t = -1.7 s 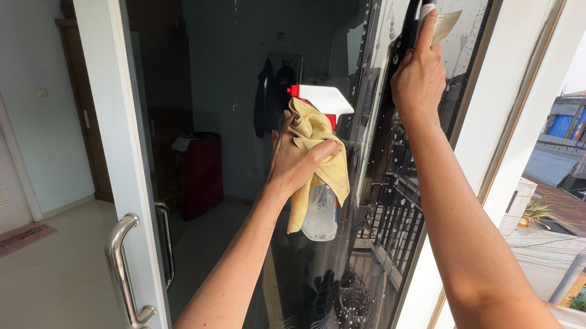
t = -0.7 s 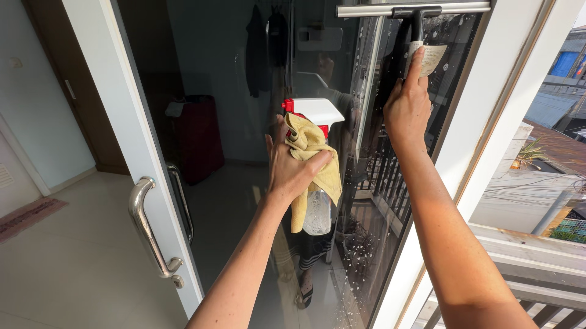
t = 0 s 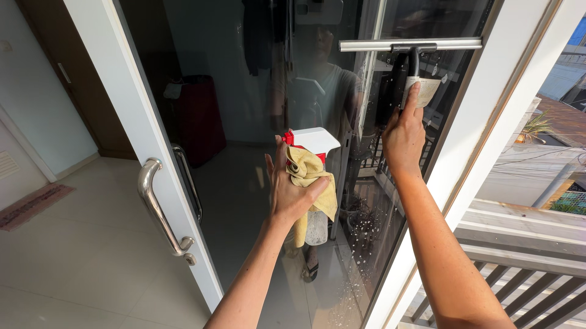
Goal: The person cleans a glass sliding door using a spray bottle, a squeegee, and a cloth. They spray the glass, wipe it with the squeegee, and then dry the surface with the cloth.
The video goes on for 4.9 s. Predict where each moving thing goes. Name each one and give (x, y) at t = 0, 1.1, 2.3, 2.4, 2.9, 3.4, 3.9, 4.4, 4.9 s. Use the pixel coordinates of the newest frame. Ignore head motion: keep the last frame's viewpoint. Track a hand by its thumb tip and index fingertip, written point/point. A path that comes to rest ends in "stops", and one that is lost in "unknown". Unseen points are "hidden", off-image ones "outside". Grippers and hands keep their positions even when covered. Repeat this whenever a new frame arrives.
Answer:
spray bottle with red and white trigger: (313, 186) (309, 233) (304, 296) (303, 299) (298, 301) (298, 305) (295, 305) (293, 310) (292, 320)
squeegee with black handle: (413, 69) (406, 125) (390, 208) (387, 215) (381, 222) (380, 231) (370, 238) (368, 247) (365, 267)
yellow cloth: (310, 181) (306, 234) (301, 307) (301, 310) (296, 310) (295, 315) (293, 316) (290, 320) outside
left hand: (327, 178)/(288, 133) (326, 232)/(283, 180) (320, 306)/(309, 283) (319, 309)/(307, 282) (313, 311)/(305, 291) (312, 315)/(304, 294) (310, 317)/(302, 297) (306, 323)/(300, 302) outside/(299, 313)
right hand: (397, 114)/(422, 84) (394, 163)/(415, 136) (378, 242)/(395, 224) (376, 248)/(393, 230) (370, 254)/(386, 238) (367, 260)/(384, 247) (359, 268)/(374, 254) (356, 272)/(370, 261) (353, 291)/(368, 280)

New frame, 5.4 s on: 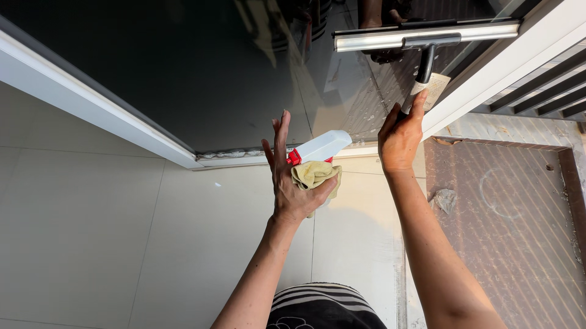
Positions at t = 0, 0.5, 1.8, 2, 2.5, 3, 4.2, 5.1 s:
spray bottle with red and white trigger: (318, 163) (311, 171) (306, 173) (306, 174) (309, 175) (308, 174) (306, 172) (296, 168)
squeegee with black handle: (425, 68) (402, 96) (373, 124) (369, 130) (365, 137) (360, 139) (361, 148) (363, 152)
yellow cloth: (316, 175) (310, 182) (304, 184) (305, 184) (307, 185) (306, 185) (305, 183) (297, 179)
left hand: (338, 178)/(326, 147) (327, 183)/(313, 152) (319, 187)/(310, 170) (320, 188)/(310, 171) (322, 189)/(313, 174) (321, 189)/(312, 172) (318, 188)/(307, 170) (309, 177)/(287, 157)
right hand: (398, 108)/(428, 90) (382, 130)/(406, 115) (361, 154)/(378, 139) (359, 158)/(374, 144) (356, 166)/(370, 150) (354, 168)/(366, 150) (356, 176)/(368, 159) (356, 178)/(369, 163)

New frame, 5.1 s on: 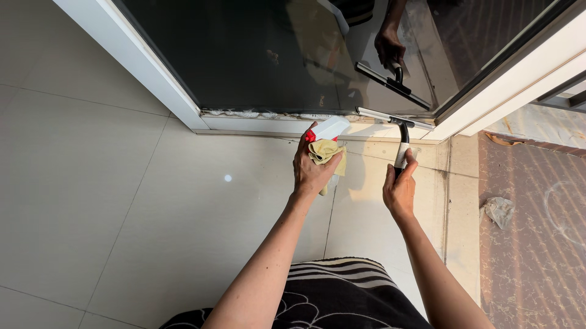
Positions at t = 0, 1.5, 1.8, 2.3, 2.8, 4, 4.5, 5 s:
spray bottle with red and white trigger: (326, 140) (376, 146) (390, 135) (419, 37) hidden hidden hidden hidden
squeegee with black handle: (404, 136) (398, 130) (407, 111) (425, 19) outside hidden hidden hidden
yellow cloth: (326, 154) (389, 161) (399, 164) (452, 161) (555, 58) hidden hidden hidden
left hand: (341, 152)/(316, 127) (405, 160)/(370, 131) (424, 145)/(387, 126) outside/(417, 48) unknown
right hand: (391, 167)/(409, 150) (387, 170)/(378, 165) (405, 156)/(392, 150) (508, 96)/(427, 99) outside unknown

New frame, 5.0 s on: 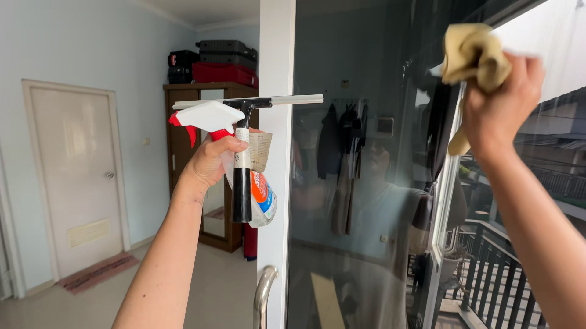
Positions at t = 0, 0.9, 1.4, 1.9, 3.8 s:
yellow cloth: (474, 64) (407, 95) (405, 107) (458, 14) hidden
left hand: (240, 144)/(258, 133) (241, 134)/(249, 93) (239, 137)/(246, 97) stops
right hand: (480, 88)/(492, 68) (413, 103)/(391, 88) (407, 113)/(384, 90) outside unknown

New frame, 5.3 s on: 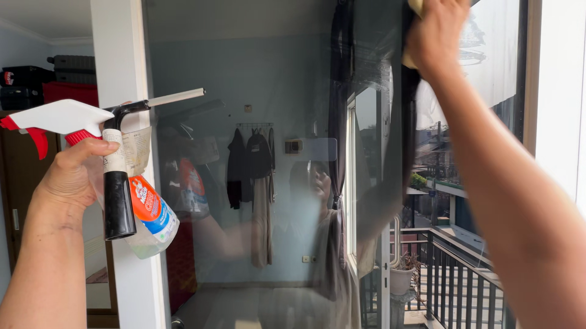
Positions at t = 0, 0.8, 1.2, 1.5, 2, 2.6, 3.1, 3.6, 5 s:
spray bottle with red and white trigger: (117, 180) (90, 184) (94, 177) (118, 174) (133, 174) (165, 177) (165, 176) (144, 173) (164, 209)
squeegee with black handle: (113, 144) (77, 145) (80, 139) (105, 138) (120, 137) (151, 141) (146, 143) (129, 138) (155, 181)
yellow cloth: (414, 27) (455, 17) (475, 11) (493, 6) (336, 42) (225, 115) (313, 105) (413, 79) hidden
left hand: (107, 144)/(118, 126) (70, 150)/(86, 133) (76, 150)/(87, 122) (98, 145)/(115, 123) (112, 144)/(133, 110) (141, 149)/(172, 119) (138, 149)/(167, 118) (121, 146)/(153, 115) (154, 183)/(159, 159)

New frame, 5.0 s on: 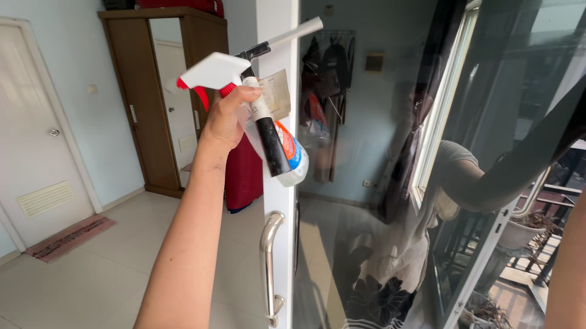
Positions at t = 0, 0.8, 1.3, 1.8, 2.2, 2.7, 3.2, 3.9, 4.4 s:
spray bottle with red and white trigger: (262, 123) (271, 125) (280, 128) (270, 125) (275, 128) (282, 133) (287, 137) (272, 138) (241, 133)
squeegee with black handle: (254, 91) (266, 96) (273, 98) (261, 95) (265, 97) (270, 103) (273, 109) (259, 107) (227, 102)
yellow cloth: hidden hidden (440, 127) (442, 129) (504, 88) (461, 98) (359, 75) (538, 45) outside
left hand: (256, 94)/(257, 66) (269, 88)/(278, 80) (273, 89)/(282, 82) (260, 86)/(276, 78) (264, 92)/(278, 85) (270, 101)/(282, 91) (271, 105)/(283, 96) (258, 104)/(264, 89) (226, 101)/(235, 81)

